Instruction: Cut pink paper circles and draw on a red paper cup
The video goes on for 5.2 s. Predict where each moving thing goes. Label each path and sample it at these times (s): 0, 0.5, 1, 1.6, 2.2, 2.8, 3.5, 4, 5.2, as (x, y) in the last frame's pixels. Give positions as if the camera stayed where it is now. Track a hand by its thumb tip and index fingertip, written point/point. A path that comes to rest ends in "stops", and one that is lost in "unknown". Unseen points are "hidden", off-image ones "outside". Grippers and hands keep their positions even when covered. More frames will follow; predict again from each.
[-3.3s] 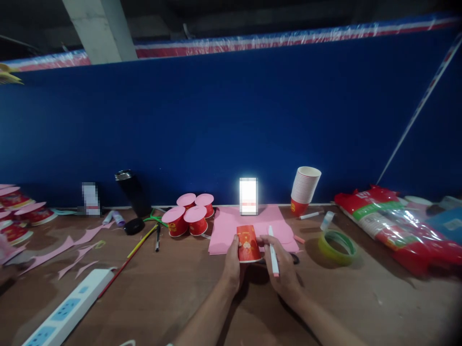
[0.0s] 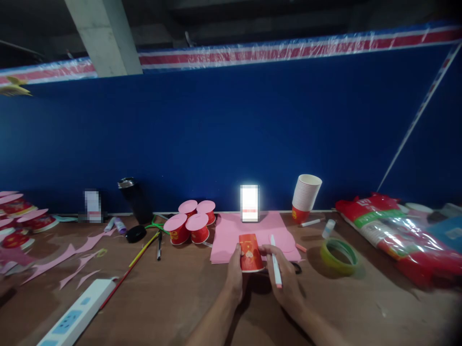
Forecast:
white marker with orange end: (276, 261) (276, 262) (276, 263) (275, 262) (276, 262) (276, 263) (283, 262) (286, 260) (286, 255)
right hand: (269, 260)/(262, 249) (269, 262)/(262, 250) (269, 262)/(263, 250) (270, 259)/(263, 250) (269, 260)/(262, 250) (269, 260)/(262, 249) (275, 256)/(269, 242) (278, 254)/(274, 250) (279, 250)/(275, 250)

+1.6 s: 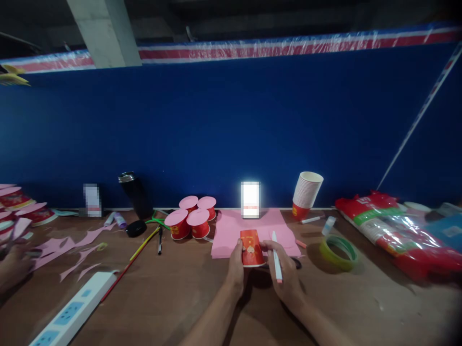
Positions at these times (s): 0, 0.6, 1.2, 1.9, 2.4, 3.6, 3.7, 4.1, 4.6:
white marker with orange end: (276, 257) (277, 256) (278, 258) (285, 257) (288, 254) stops
right hand: (271, 254)/(264, 245) (271, 255)/(264, 245) (270, 255)/(263, 244) (277, 250)/(271, 237) (280, 249)/(275, 245) stops

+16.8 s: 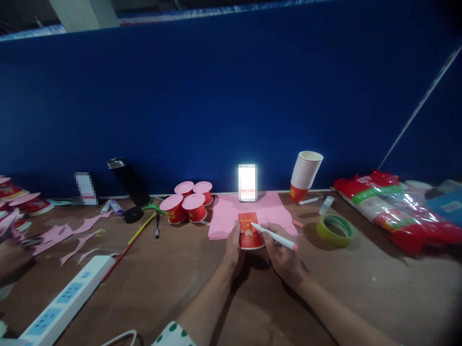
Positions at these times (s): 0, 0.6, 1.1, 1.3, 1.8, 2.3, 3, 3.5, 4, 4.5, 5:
red patterned paper cup: (250, 231) (250, 231) (251, 232) (251, 231) (251, 232) (250, 231) (250, 231) (250, 231) (245, 225) (244, 221) (245, 218)
white marker with orange end: (274, 235) (277, 233) (277, 233) (277, 233) (278, 234) (277, 237) (279, 234) (283, 233) (272, 237) (273, 233) (274, 232)
left hand: (240, 220)/(252, 225) (240, 220)/(253, 223) (239, 220)/(253, 223) (240, 221)/(253, 224) (241, 221)/(253, 224) (240, 220)/(252, 226) (241, 220)/(251, 224) (238, 220)/(251, 224) (237, 223)/(243, 223) (240, 221)/(244, 221) (238, 222)/(247, 218)
right hand: (266, 232)/(261, 229) (269, 230)/(264, 227) (269, 230)/(265, 225) (269, 230)/(265, 225) (269, 230)/(265, 228) (268, 232)/(263, 231) (270, 230)/(266, 230) (274, 228)/(269, 223) (260, 237)/(260, 230) (261, 233)/(261, 225) (263, 230)/(262, 224)

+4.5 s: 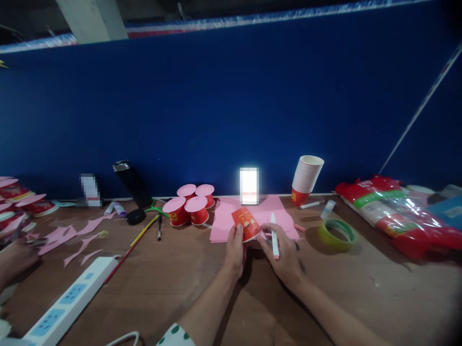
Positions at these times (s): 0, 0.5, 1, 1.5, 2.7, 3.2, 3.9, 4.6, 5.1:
red patterned paper cup: (246, 224) (247, 221) (246, 222) (248, 222) (254, 226) stops
left hand: (242, 224)/(246, 224) (240, 225)/(249, 221) (240, 225)/(251, 223) (242, 226)/(250, 224) (248, 228)/(256, 229) stops
right hand: (262, 237)/(263, 228) (265, 233)/(263, 227) (263, 235)/(262, 229) (264, 236)/(269, 221) (271, 233)/(265, 226) stops

